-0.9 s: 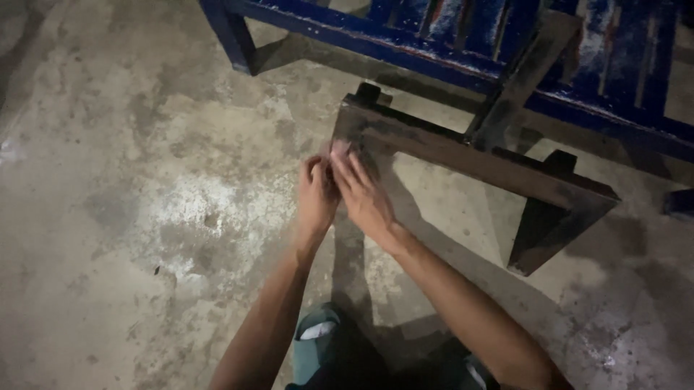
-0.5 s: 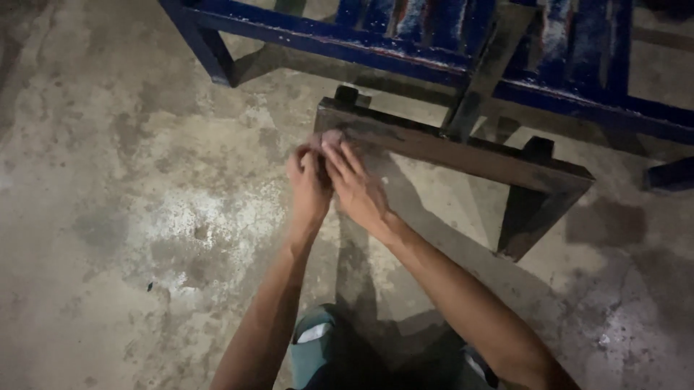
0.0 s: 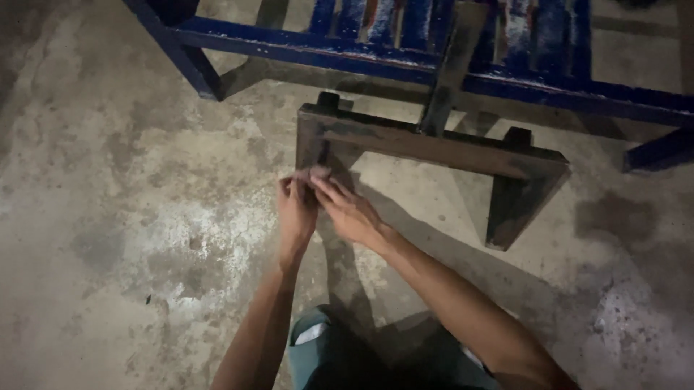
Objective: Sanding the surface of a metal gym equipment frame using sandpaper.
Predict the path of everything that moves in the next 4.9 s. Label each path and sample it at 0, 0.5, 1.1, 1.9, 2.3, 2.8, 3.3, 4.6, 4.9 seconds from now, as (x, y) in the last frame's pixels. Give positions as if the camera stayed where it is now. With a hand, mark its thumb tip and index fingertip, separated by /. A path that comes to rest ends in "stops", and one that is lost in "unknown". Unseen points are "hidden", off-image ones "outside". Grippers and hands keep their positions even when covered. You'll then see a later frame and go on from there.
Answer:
reddish-brown sandpaper sheet: (312, 177) (357, 160) (437, 128) (451, 97) (443, 130) (440, 151) (434, 187) (439, 188) (484, 157)
left hand: (314, 192)/(305, 176) (347, 184)/(344, 171) (418, 171)/(422, 140) (426, 146)/(440, 106) (419, 171)/(431, 141) (418, 181)/(419, 146) (420, 172)/(411, 167) (421, 187)/(410, 160) (458, 170)/(457, 138)
right hand: (334, 211)/(317, 190) (359, 193)/(351, 158) (428, 165)/(432, 137) (434, 148)/(448, 104) (428, 176)/(440, 138) (430, 186)/(441, 152) (446, 184)/(445, 170) (456, 192)/(455, 175) (496, 165)/(521, 134)

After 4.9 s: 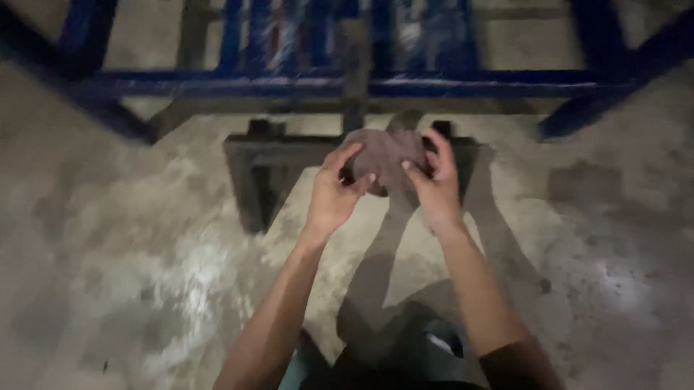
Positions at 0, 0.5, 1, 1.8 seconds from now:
reddish-brown sandpaper sheet: (387, 160) (453, 51) (440, 61) (438, 67)
left hand: (371, 175)/(363, 146) (436, 72)/(433, 38) (416, 95)/(415, 60) (337, 135)/(320, 90)
right hand: (406, 164)/(422, 132) (473, 65)/(480, 43) (454, 76)/(455, 61) (364, 120)/(368, 90)

